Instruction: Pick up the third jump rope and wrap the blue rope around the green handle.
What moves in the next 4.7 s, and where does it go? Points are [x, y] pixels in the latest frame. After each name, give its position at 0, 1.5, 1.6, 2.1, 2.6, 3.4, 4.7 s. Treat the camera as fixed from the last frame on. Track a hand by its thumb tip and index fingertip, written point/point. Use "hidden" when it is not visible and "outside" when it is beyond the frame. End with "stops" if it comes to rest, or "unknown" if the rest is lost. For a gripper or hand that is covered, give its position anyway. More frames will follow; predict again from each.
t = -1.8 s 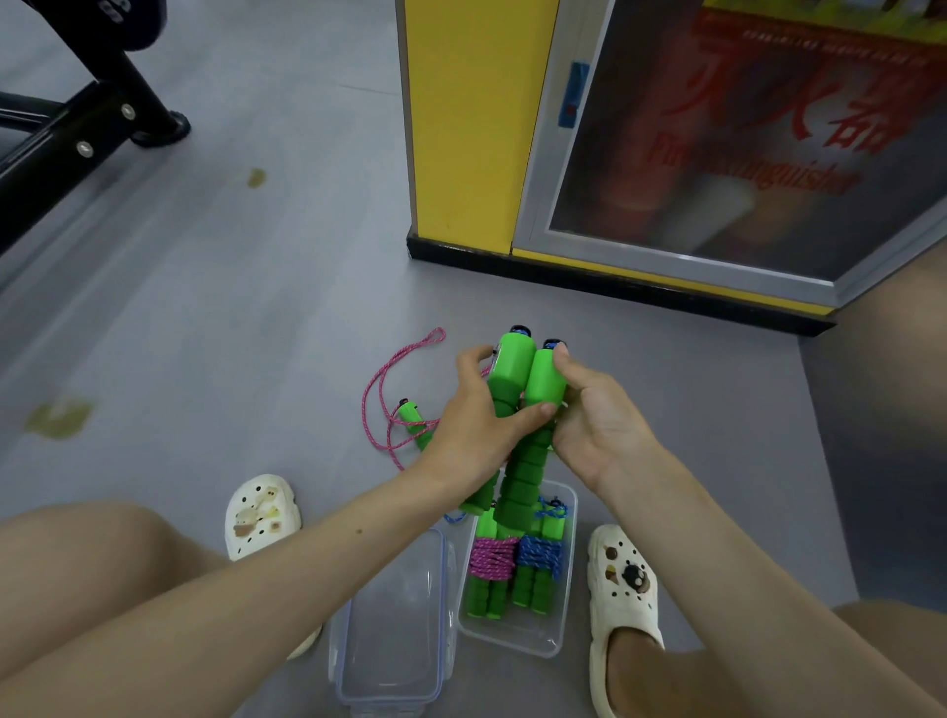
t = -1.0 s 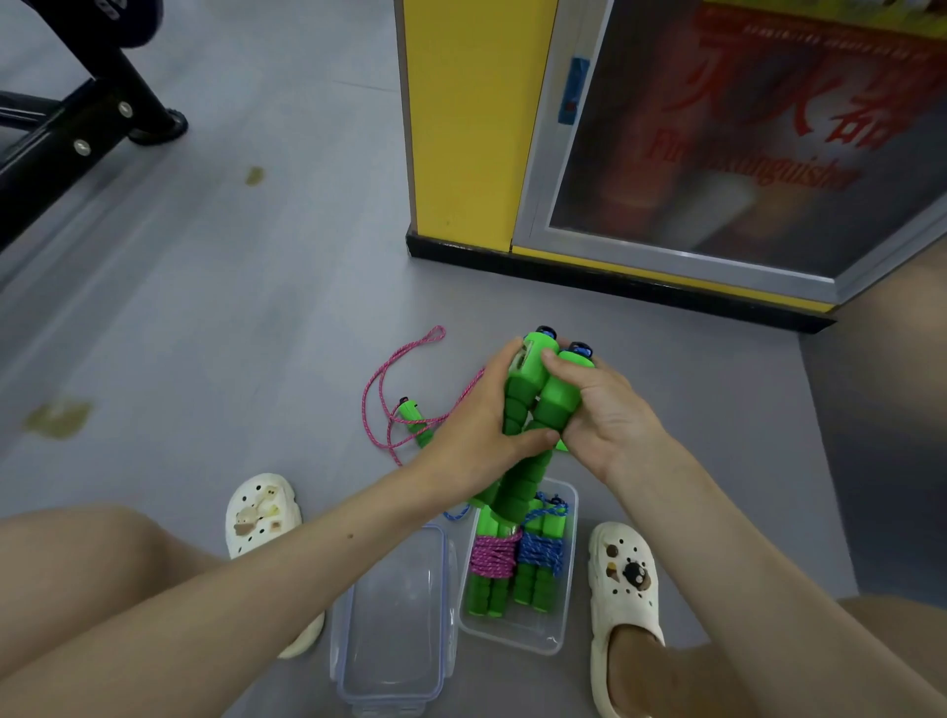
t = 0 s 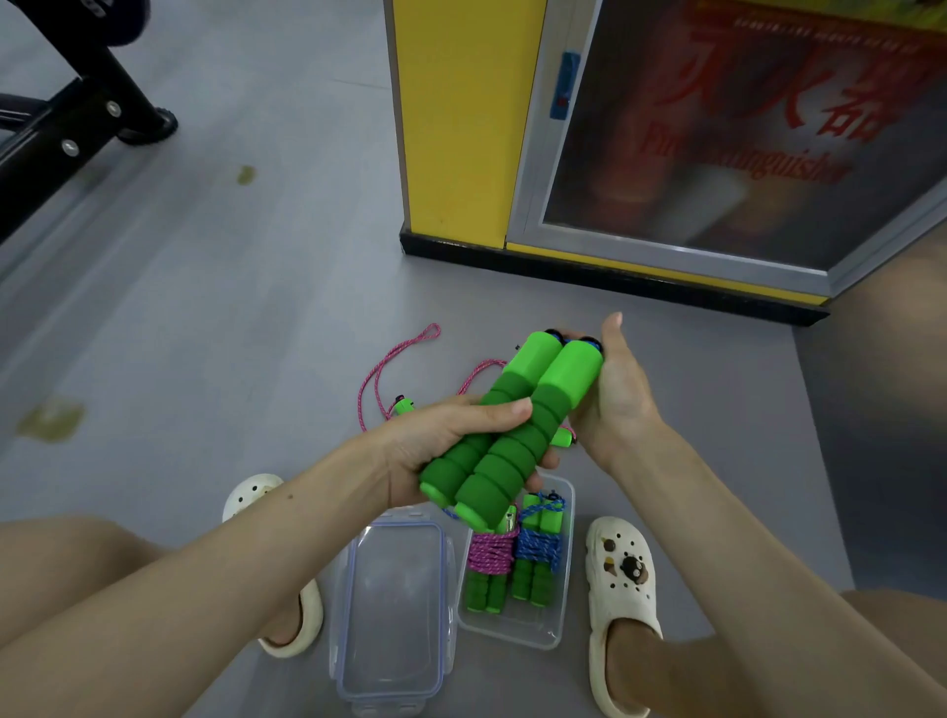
blue jump rope with green handles: [513, 426] [485, 388] [487, 389] [471, 377] [470, 370] [470, 372] [504, 374]
left hand: [532, 414]/[555, 429] [509, 384]/[526, 391] [509, 383]/[529, 389] [501, 359]/[513, 366] [502, 357]/[510, 361] [494, 384]/[477, 358] [524, 409]/[490, 334]
right hand: [607, 309]/[538, 342] [552, 357]/[569, 344] [546, 365]/[564, 361] [519, 364]/[514, 378] [532, 398]/[527, 387] [527, 371]/[516, 375] [506, 341]/[513, 403]

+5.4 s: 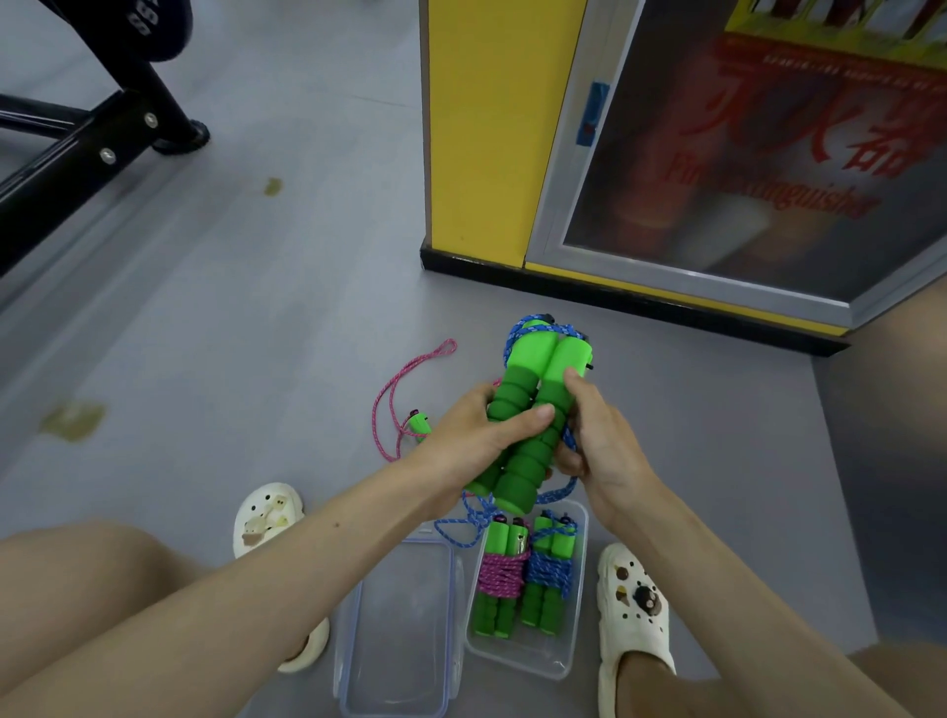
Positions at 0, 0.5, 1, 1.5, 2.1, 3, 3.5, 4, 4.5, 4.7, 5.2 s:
blue jump rope with green handles: [530, 412] [517, 392] [517, 393] [510, 381] [513, 383] [539, 388] [535, 402] [538, 401] [535, 385] [517, 370] [526, 371]
left hand: [555, 409]/[538, 401] [534, 396]/[518, 385] [533, 407]/[507, 384] [522, 398]/[489, 358] [511, 392]/[492, 349] [506, 421]/[515, 379] [555, 402]/[525, 391] [571, 401]/[549, 387] [550, 406]/[545, 383] [534, 392]/[529, 370] [535, 402]/[529, 374]
right hand: [562, 371]/[535, 407] [547, 378]/[526, 403] [560, 398]/[541, 410] [548, 420]/[550, 447] [539, 412]/[531, 432] [554, 369]/[556, 422] [557, 368]/[576, 447] [585, 347]/[594, 440] [575, 352]/[549, 397] [551, 390]/[543, 404] [580, 374]/[572, 388]

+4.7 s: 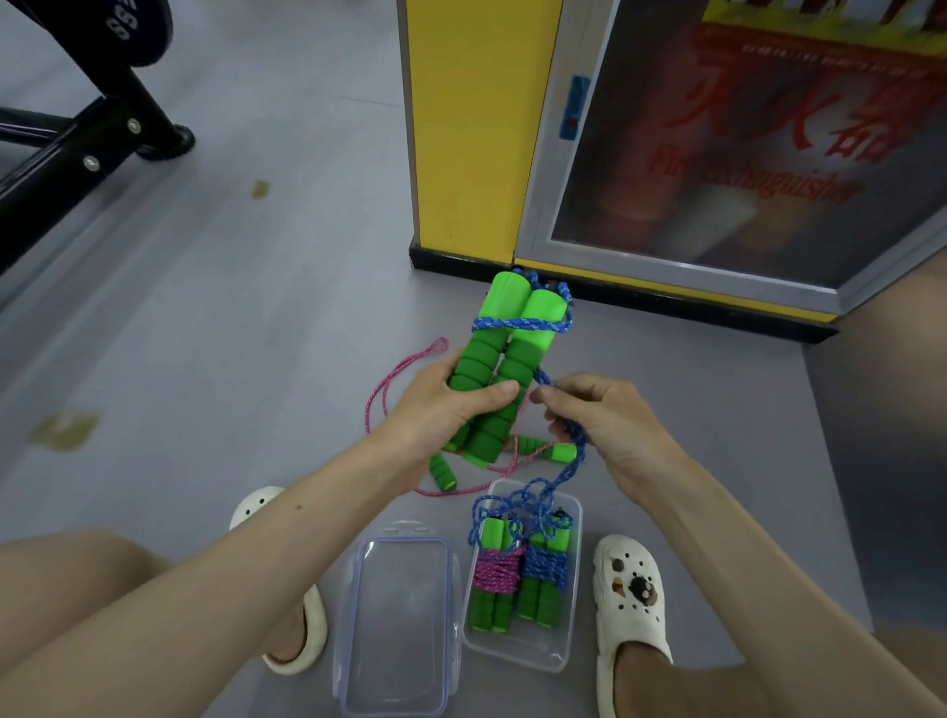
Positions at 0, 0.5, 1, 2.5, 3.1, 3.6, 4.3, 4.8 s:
blue jump rope with green handles: [502, 366] [511, 367] [500, 359] [520, 385] [526, 406] [533, 397] [512, 370] [504, 359]
left hand: [518, 388]/[514, 366] [520, 397]/[513, 370] [503, 387]/[483, 357] [474, 391]/[495, 362] [552, 410]/[543, 427] [551, 420]/[550, 418] [523, 397]/[517, 386] [503, 378]/[469, 372]
right hand: [537, 385]/[529, 399] [565, 369]/[558, 382] [539, 380]/[533, 400] [544, 345]/[540, 400] [560, 354]/[547, 405] [571, 348]/[538, 394] [559, 377]/[549, 393] [529, 391]/[526, 408]

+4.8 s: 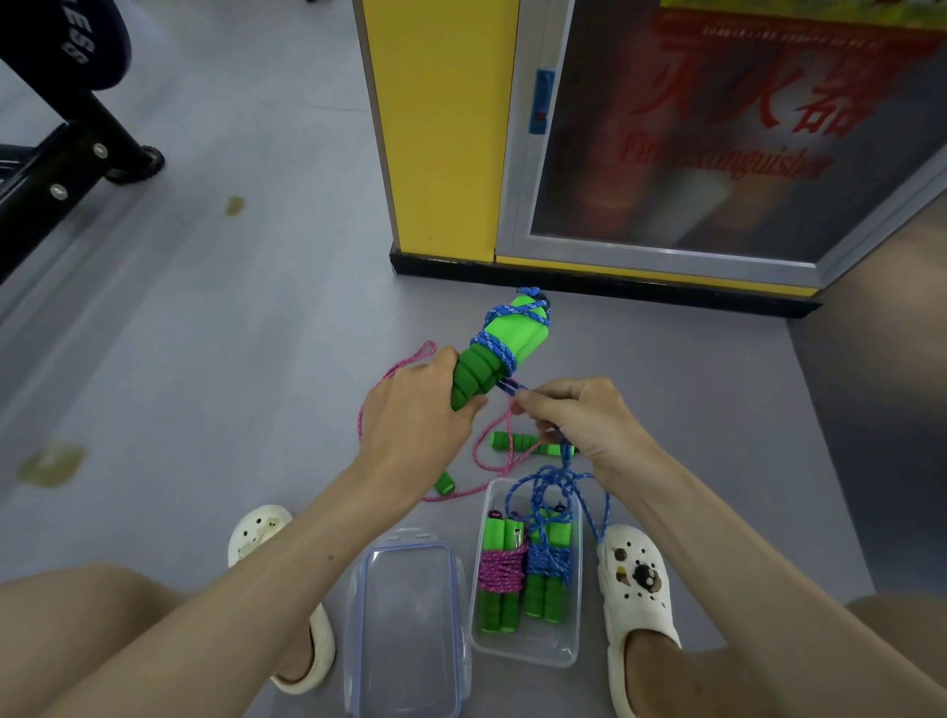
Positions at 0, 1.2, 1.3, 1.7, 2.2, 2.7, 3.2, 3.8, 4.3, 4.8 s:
blue jump rope with green handles: [485, 361] [484, 375] [496, 381] [528, 375] [494, 379] [456, 351] [402, 340] [325, 312] [477, 388] [496, 395]
left hand: [486, 380]/[451, 377] [420, 414]/[440, 387] [437, 409]/[452, 389] [530, 392]/[495, 377] [511, 405]/[510, 383] [476, 384]/[465, 345] [424, 378]/[405, 329] [358, 346]/[328, 308] [487, 429]/[487, 390] [499, 443]/[505, 402]
right hand: [513, 391]/[511, 408] [499, 372]/[495, 422] [505, 359]/[531, 419] [534, 350]/[567, 403] [522, 344]/[534, 405] [515, 398]/[517, 392] [526, 464]/[526, 487] [593, 478]/[553, 458] [484, 436]/[477, 393] [520, 421]/[505, 417]

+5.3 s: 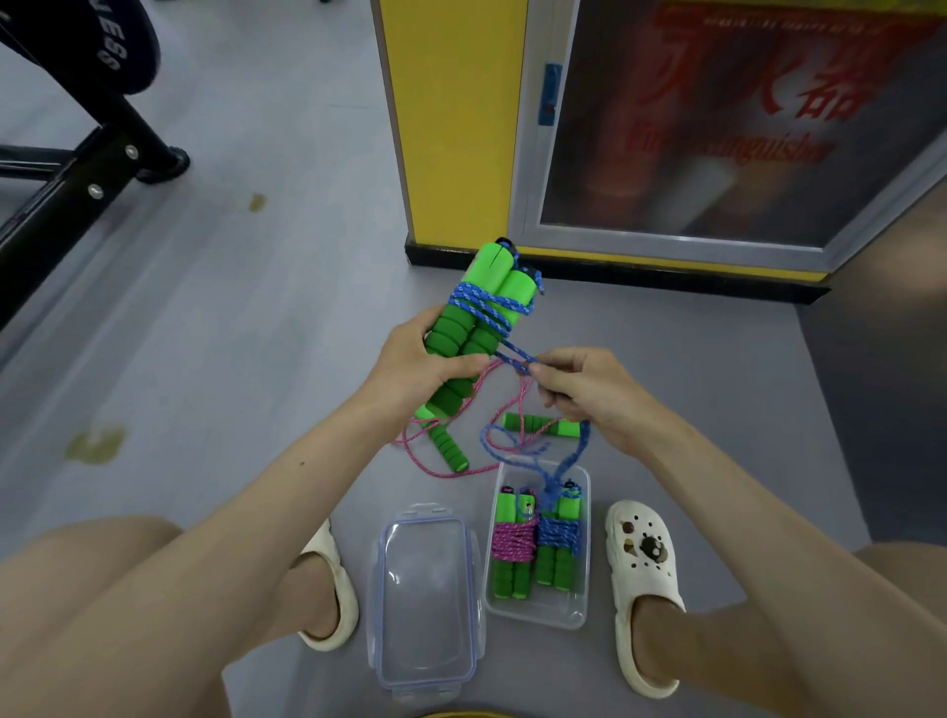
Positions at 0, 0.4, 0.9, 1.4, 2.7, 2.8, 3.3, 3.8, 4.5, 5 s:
blue jump rope with green handles: [476, 326] [487, 325] [494, 330] [494, 338] [490, 350] [480, 342] [486, 339] [476, 330] [509, 349] [505, 337]
left hand: [490, 366]/[481, 321] [497, 369]/[487, 308] [494, 362]/[486, 292] [466, 386]/[472, 313] [512, 375]/[503, 355] [500, 366]/[486, 341] [503, 370]/[484, 335] [485, 352]/[459, 307] [508, 397]/[506, 304] [488, 389]/[473, 302]
right hand: [531, 369]/[520, 374] [513, 358]/[501, 369] [511, 358]/[500, 378] [494, 368]/[487, 382] [507, 344]/[501, 383] [506, 356]/[504, 381] [522, 364]/[519, 376] [501, 377]/[497, 386] [524, 383]/[505, 392] [492, 342]/[508, 385]

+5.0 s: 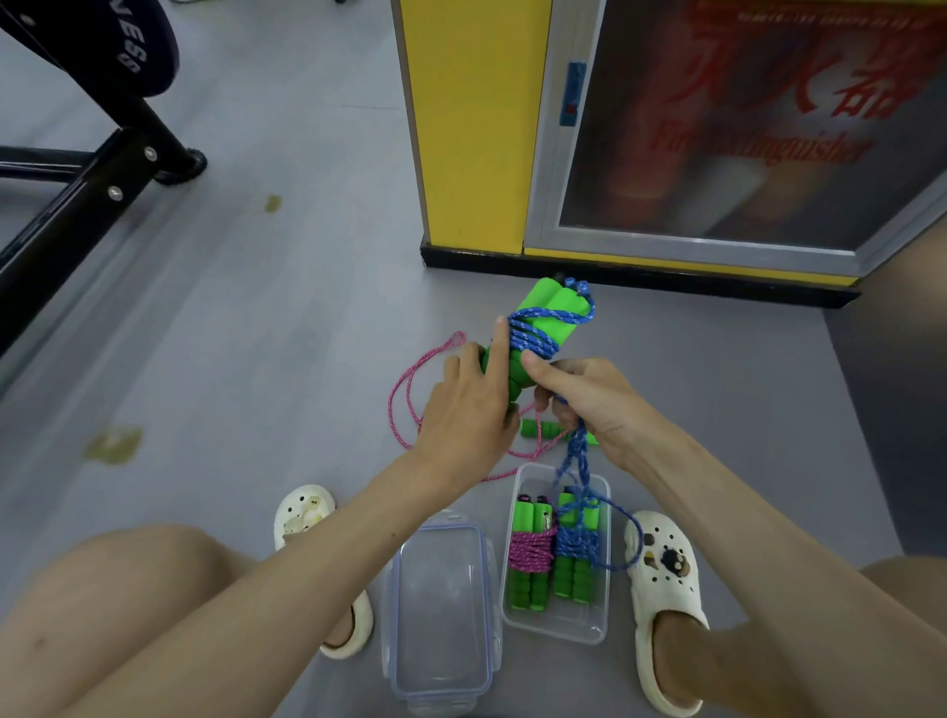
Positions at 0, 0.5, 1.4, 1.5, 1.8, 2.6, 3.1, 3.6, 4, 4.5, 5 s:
blue jump rope with green handles: [530, 348] [528, 345] [480, 323] [474, 319] [422, 296] [493, 335] [461, 311] [468, 317] [481, 324] [509, 346] [547, 339]
left hand: [511, 401]/[496, 311] [530, 370]/[516, 334] [506, 367]/[481, 324] [499, 362]/[472, 319] [453, 338]/[416, 298] [509, 388]/[492, 342] [480, 359]/[452, 312] [477, 367]/[456, 309] [469, 365]/[458, 313] [466, 378]/[476, 339] [540, 420]/[525, 324]
right hand: [517, 353]/[533, 398] [539, 341]/[540, 388] [529, 376]/[534, 389] [527, 386]/[533, 398] [566, 444]/[578, 450] [531, 379]/[525, 392] [584, 398]/[546, 381] [544, 366]/[535, 388] [529, 373]/[510, 394] [512, 379]/[527, 402] [533, 345]/[574, 385]

